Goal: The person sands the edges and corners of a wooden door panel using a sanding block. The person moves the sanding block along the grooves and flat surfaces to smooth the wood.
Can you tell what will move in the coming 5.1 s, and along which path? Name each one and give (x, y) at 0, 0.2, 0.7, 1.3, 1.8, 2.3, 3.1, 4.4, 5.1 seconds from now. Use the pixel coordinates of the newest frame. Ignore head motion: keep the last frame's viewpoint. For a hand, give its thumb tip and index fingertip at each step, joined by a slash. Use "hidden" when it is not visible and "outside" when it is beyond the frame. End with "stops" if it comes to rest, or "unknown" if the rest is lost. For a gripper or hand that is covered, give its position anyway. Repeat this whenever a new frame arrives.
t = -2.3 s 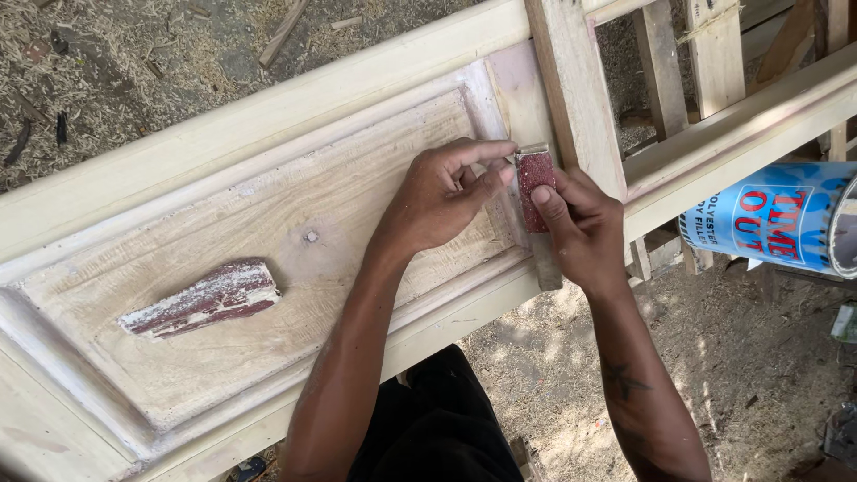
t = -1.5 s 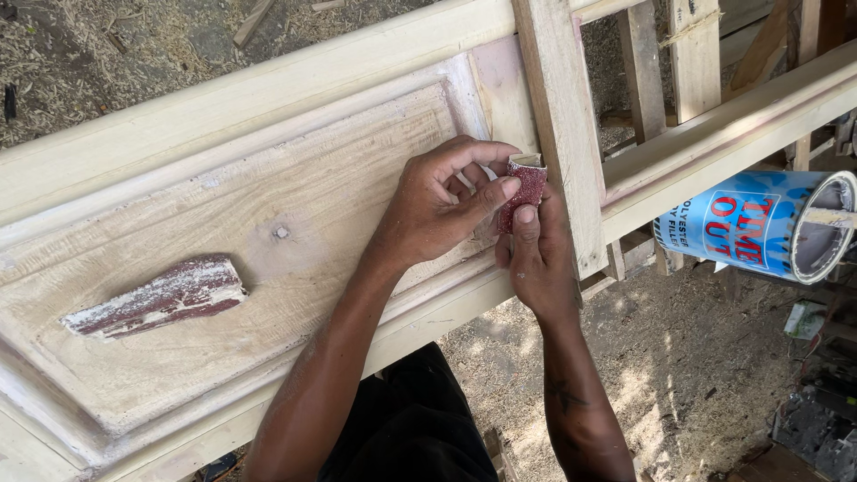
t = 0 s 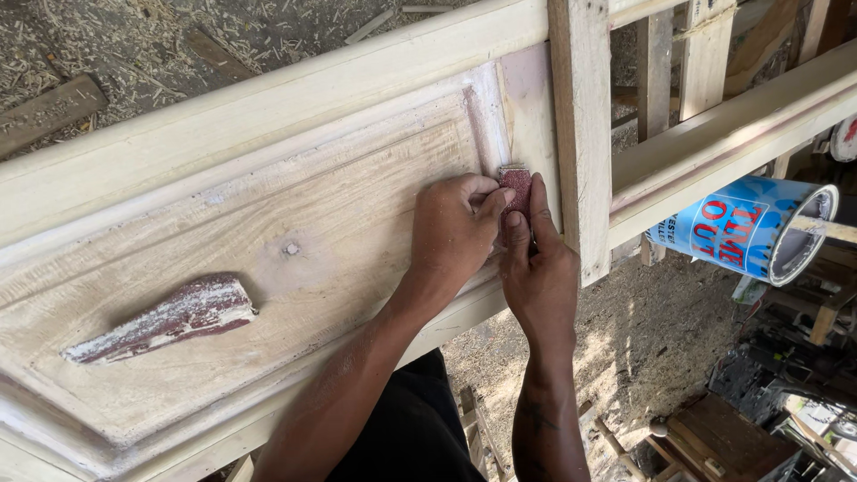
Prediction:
wooden sanding block wrapped in red sandpaper: (516, 197) (517, 201) (516, 195) (512, 198) (514, 194) (514, 194) (497, 183) stops
left hand: (511, 194)/(507, 195) (512, 189)/(505, 187) (529, 201)/(508, 183) (520, 200)/(503, 178) (519, 199)/(502, 177) (520, 199)/(502, 177) (447, 124)/(440, 117) (442, 172)/(439, 157) (439, 173)/(437, 163)
right hand: (510, 216)/(533, 181) (508, 219)/(536, 181) (513, 227)/(532, 192) (511, 237)/(529, 198) (512, 230)/(532, 189) (508, 229)/(531, 185) (494, 209)/(513, 174) (493, 198)/(503, 164) (493, 199)/(502, 165)

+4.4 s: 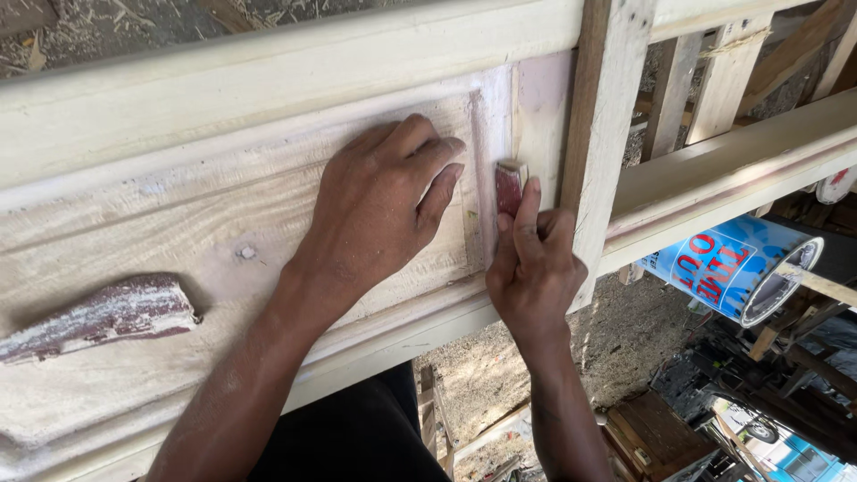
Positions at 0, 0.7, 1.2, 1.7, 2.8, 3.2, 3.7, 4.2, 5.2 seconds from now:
wooden sanding block wrapped in red sandpaper: (510, 193) (509, 190) (505, 175) (511, 155) (521, 190) (516, 181) (513, 167) (515, 121) (504, 118)
left hand: (455, 172)/(454, 153) (451, 174)/(450, 160) (450, 177)/(447, 165) (451, 172)/(451, 159) (471, 162)/(471, 140) (464, 163)/(465, 143) (459, 160)/(455, 144) (453, 163)/(448, 150) (445, 172)/(441, 156)
right hand: (505, 207)/(526, 172) (505, 209)/(524, 173) (503, 193)/(520, 159) (512, 198)/(528, 157) (519, 208)/(537, 174) (517, 200)/(533, 166) (514, 184)/(530, 154) (512, 171)/(526, 142) (500, 165)/(517, 138)

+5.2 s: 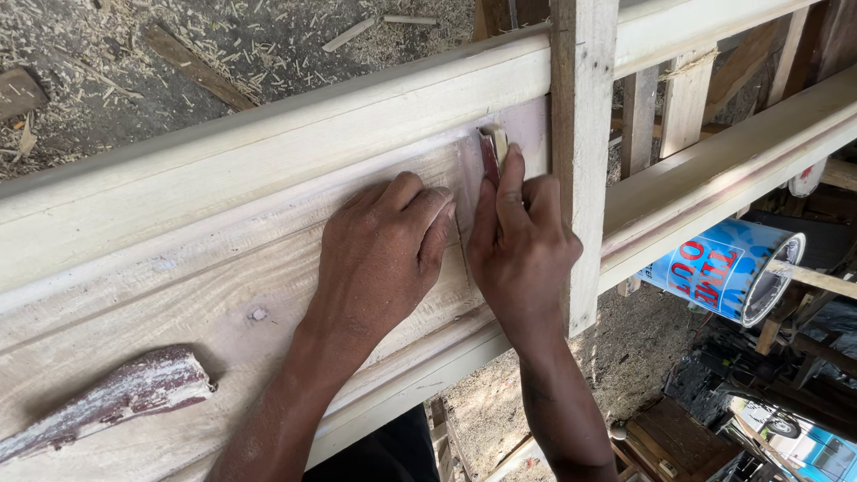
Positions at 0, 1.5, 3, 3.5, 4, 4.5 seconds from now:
wooden sanding block wrapped in red sandpaper: (493, 158) (508, 228) (506, 228) (506, 218) (508, 205) (512, 209)
left hand: (446, 216)/(439, 201) (503, 214)/(497, 210) (510, 210)/(501, 217) (512, 196)/(496, 196) (509, 184)/(498, 189) (512, 184)/(497, 189)
right hand: (495, 200)/(507, 174) (492, 272)/(530, 227) (489, 280)/(533, 244) (491, 267)/(531, 238) (499, 258)/(536, 228) (499, 251)/(536, 220)

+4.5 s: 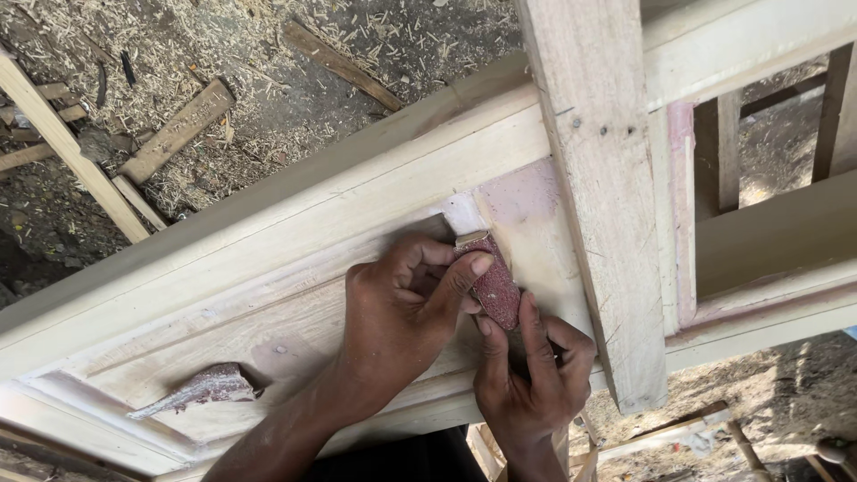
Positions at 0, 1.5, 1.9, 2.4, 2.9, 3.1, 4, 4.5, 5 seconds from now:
wooden sanding block wrapped in red sandpaper: (491, 281) (480, 260) (472, 249) (468, 255) (456, 258) (439, 259) (445, 270) (480, 279) (458, 298)
left hand: (479, 261)/(468, 261) (468, 245)/(457, 247) (459, 230)/(446, 231) (457, 237)/(445, 239) (441, 249)/(433, 242) (435, 239)/(433, 250) (433, 254)/(434, 263) (458, 261)/(459, 271) (450, 269)/(452, 280)
right hand: (483, 317)/(529, 294) (477, 300)/(515, 275) (470, 294)/(507, 267) (467, 295)/(500, 271) (452, 304)/(483, 280) (448, 302)/(480, 274) (450, 306)/(477, 283) (474, 325)/(503, 302) (461, 339)/(495, 312)

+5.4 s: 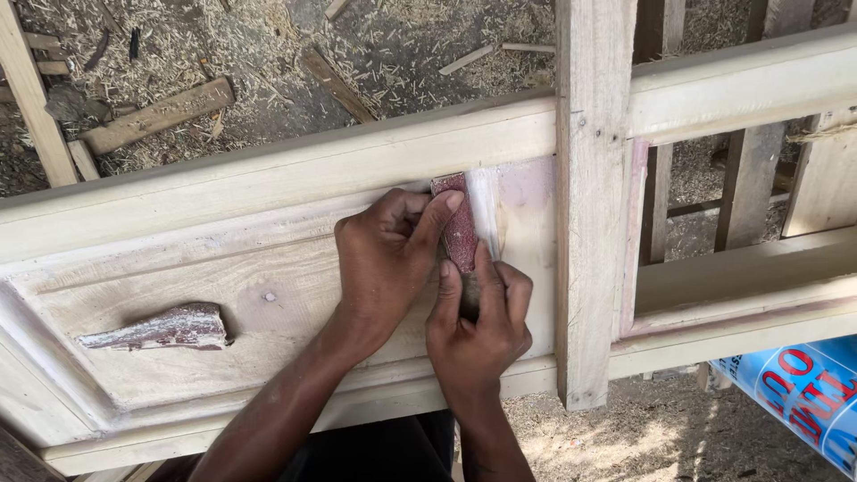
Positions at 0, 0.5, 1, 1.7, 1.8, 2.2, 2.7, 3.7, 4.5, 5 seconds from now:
wooden sanding block wrapped in red sandpaper: (457, 225) (467, 228) (467, 212) (472, 208) (472, 210) (457, 206) (442, 213) (458, 214) (469, 215) (507, 208)
left hand: (455, 201)/(450, 217) (463, 205)/(451, 223) (466, 192)/(458, 207) (470, 186)/(460, 197) (468, 185)/(458, 195) (450, 186)/(441, 203) (430, 191)/(418, 205) (456, 188)/(435, 206) (471, 196)/(452, 215) (512, 197)/(486, 210)
right hand: (451, 264)/(484, 240) (459, 265)/(490, 243) (458, 253)/(490, 231) (461, 249)/(494, 229) (461, 247)/(493, 227) (454, 247)/(484, 225) (446, 251)/(470, 229) (458, 257)/(482, 228) (464, 258)/(494, 233) (490, 263)/(523, 237)

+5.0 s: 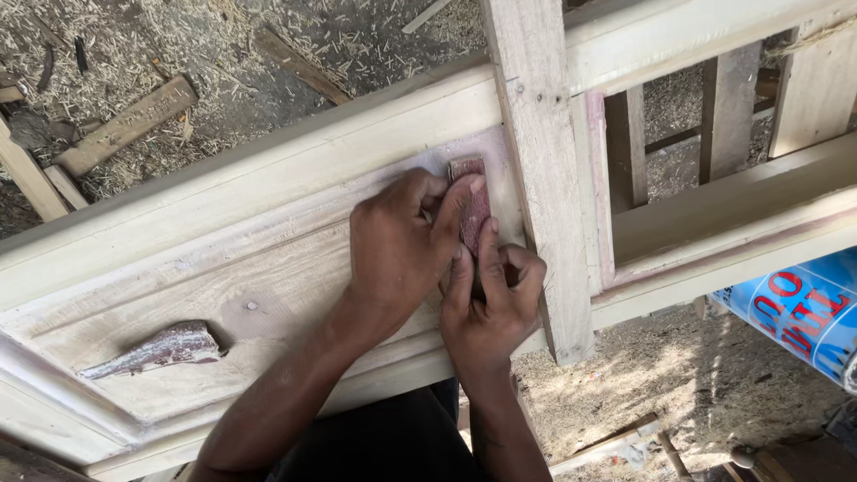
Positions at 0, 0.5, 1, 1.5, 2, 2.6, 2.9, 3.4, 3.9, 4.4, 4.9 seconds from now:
wooden sanding block wrapped in red sandpaper: (471, 206) (470, 194) (466, 210) (457, 220) (447, 208) (432, 234) (408, 242) (393, 228) (389, 232) (388, 227) (404, 207)
left hand: (472, 196)/(450, 211) (470, 179)/(449, 197) (463, 195)/(442, 210) (449, 195)/(435, 209) (438, 186)/(430, 204) (351, 288)/(329, 269) (394, 232)/(417, 244) (401, 212)/(436, 234) (391, 227)/(428, 247) (387, 224)/(433, 245) (399, 208)/(457, 215)
right hand: (463, 260)/(490, 232) (463, 246)/(488, 217) (460, 252)/(485, 226) (453, 257)/(477, 229) (448, 248)/(471, 220) (441, 276)/(456, 248) (429, 281)/(422, 253) (414, 273)/(378, 249) (424, 266)/(382, 234) (423, 265)/(379, 231) (436, 246)/(394, 212)

